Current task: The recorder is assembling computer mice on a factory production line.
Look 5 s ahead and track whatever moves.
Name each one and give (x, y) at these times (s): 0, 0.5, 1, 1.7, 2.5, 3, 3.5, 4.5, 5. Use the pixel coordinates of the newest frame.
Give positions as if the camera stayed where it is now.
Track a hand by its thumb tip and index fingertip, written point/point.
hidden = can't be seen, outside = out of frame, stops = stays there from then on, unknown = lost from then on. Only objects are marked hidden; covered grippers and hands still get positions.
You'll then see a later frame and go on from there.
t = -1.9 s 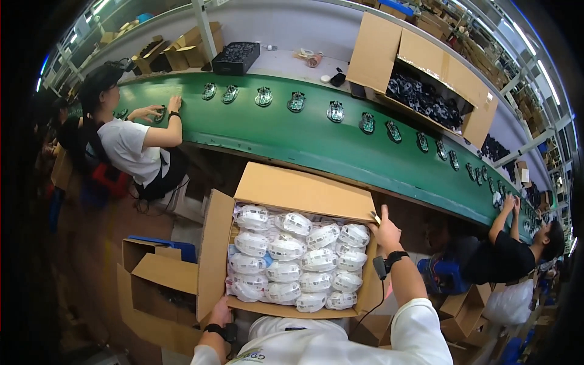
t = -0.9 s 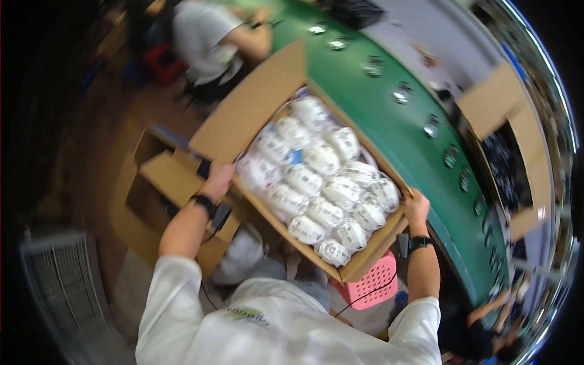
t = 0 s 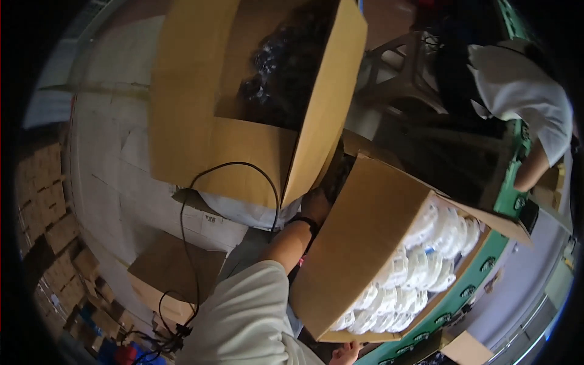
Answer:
cardboard box of white mouse shells: (392, 260) (392, 252) (388, 245) (412, 236) (412, 211) (425, 233) (421, 239) hidden hidden
left hand: (328, 200)/(320, 193) (312, 183)/(304, 183) (276, 204)/(280, 209) (396, 192)/(385, 188) (416, 154)/(411, 151) (408, 266)/(396, 204) (362, 247)/(364, 236) (431, 322)/(452, 310) (426, 327)/(448, 316)
right hand: (357, 342)/(350, 339) (346, 327)/(343, 324) (354, 329)/(356, 319) (396, 322)/(389, 314) (391, 301)/(393, 295) (393, 306)/(393, 301) (396, 323)/(383, 319) unknown

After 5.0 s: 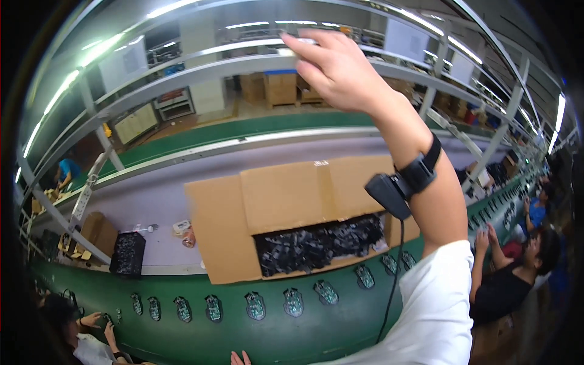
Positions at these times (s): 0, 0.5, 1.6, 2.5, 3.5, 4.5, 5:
left hand: outside/(242, 352) outside outside outside outside outside outside
right hand: (302, 57)/(296, 47) outside outside outside outside outside outside

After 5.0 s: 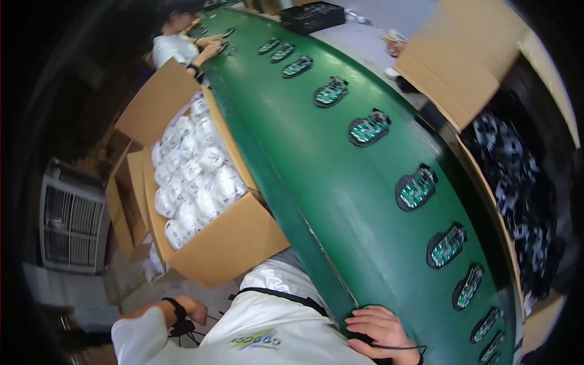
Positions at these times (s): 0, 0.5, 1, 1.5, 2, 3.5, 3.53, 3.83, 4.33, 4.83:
handful of white mouse shells: (222, 175) (222, 175) (222, 175) (220, 185) (212, 182) (210, 101) (211, 102) (209, 75) stops
handful of white mouse shells: hidden hidden hidden hidden hidden hidden hidden (196, 211) (202, 205) (229, 110)
left hand: (203, 324)/(198, 320) (190, 200)/(191, 185) (224, 195)/(244, 166) (215, 202)/(227, 170) (211, 204)/(223, 173) (233, 118)/(229, 90) (237, 117)/(231, 87) (205, 155)/(211, 129) (195, 222)/(215, 209) (246, 125)/(248, 101)
right hand: (353, 338)/(353, 327) outside/(352, 362) outside (320, 227)/(322, 227) (343, 244)/(343, 245) (349, 283)/(348, 281) (351, 283)/(350, 281) (354, 274)/(355, 277) (360, 275)/(360, 277) (364, 267)/(362, 270)

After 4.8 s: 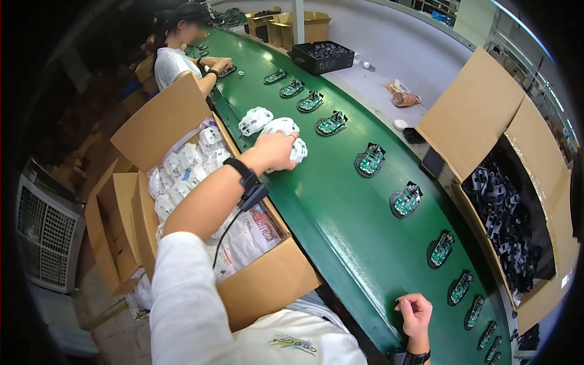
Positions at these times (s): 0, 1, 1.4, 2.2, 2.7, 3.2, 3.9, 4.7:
handful of white mouse shells: (288, 149) (262, 116) stops
handful of white mouse shells: (217, 205) (226, 203) (290, 143) (269, 126) stops
handful of white mouse shells: hidden (216, 255) (215, 261) (213, 270) (314, 165) (290, 143) stops
handful of white mouse shells: (225, 166) (225, 166) (225, 166) (225, 166) (225, 166) (220, 155) (273, 157) (299, 166)
left hand: (292, 164)/(293, 138) (211, 219)/(229, 198) (291, 160)/(296, 136) (206, 278)/(230, 261) (311, 186)/(311, 156) (240, 122)/(229, 120) (274, 178)/(277, 135) (203, 184)/(198, 159)
right hand: (403, 300)/(401, 302) (418, 300)/(414, 300) (419, 300)/(416, 300) (426, 306)/(422, 304) (428, 304)/(423, 300) (431, 302)/(427, 298) (434, 301)/(429, 296) (402, 317)/(401, 311)

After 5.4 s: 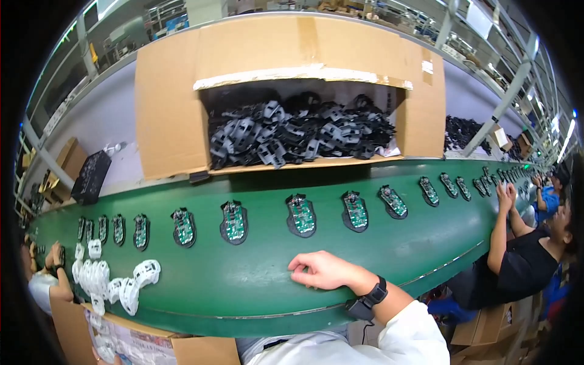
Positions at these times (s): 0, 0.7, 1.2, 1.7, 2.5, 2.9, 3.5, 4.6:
handful of white mouse shells: (133, 285) (103, 290) (121, 287) stops
handful of black plastic mouse parts: (342, 135) (304, 132) (257, 180) (189, 293) (198, 294) (152, 296) (140, 297) (122, 295)
handful of black plastic mouse parts: hidden hidden hidden hidden (263, 155) (259, 203) (206, 294) (148, 286)
black plastic mouse button piece: hidden hidden hidden hidden hidden hidden (296, 241) (236, 285)
left hand: (115, 364)/(95, 357) (125, 297)/(100, 264) (171, 354)/(159, 333) (216, 314)/(174, 279) (248, 319)/(239, 293) (184, 314)/(177, 296) (208, 335)/(192, 297) (138, 323)/(141, 307)
right hand: (295, 282)/(291, 272) (312, 151)/(294, 108) (268, 175)/(255, 152) (215, 301)/(183, 279) (250, 168)/(255, 146) (253, 217)/(245, 204) (293, 251)/(292, 230) (244, 302)/(225, 284)

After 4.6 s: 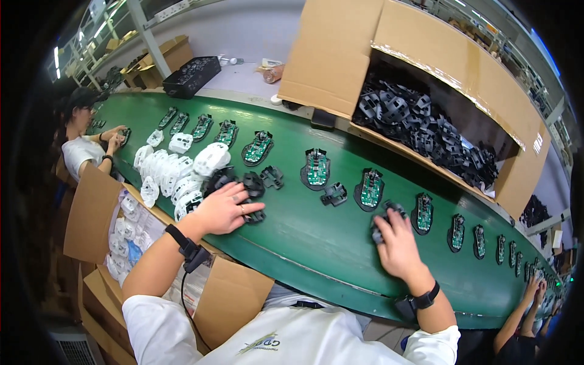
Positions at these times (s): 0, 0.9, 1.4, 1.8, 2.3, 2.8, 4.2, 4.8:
handful of black plastic mouse parts: (254, 193) (268, 190) stops
white mouse shell: (213, 156) (209, 154) (349, 230) (335, 235) (339, 223) (331, 223) (359, 244) (359, 244)
black plastic mouse button piece: (387, 222) (300, 227) (371, 234) (382, 242) (368, 235) (351, 222) (375, 226) (375, 226)
white mouse shell: hidden hidden (224, 161) (224, 161) (224, 161) (224, 161) (219, 162) (219, 133)
black plastic mouse button piece: hidden hidden hidden (296, 204) (296, 204) (296, 204) (296, 204) (322, 211)
left hand: (243, 221)/(262, 206) (214, 159)/(201, 144) (347, 240)/(348, 210) (324, 244)/(348, 214) (334, 235)/(332, 218) (334, 227)/(331, 212) (232, 162)/(223, 144) (221, 143)/(209, 136)
right hand: (382, 241)/(379, 217) (301, 241)/(294, 217) (371, 248)/(368, 218) (380, 259)/(378, 229) (371, 245)/(375, 221) (348, 238)/(354, 212) (380, 218)/(382, 209) (315, 215)/(318, 212)

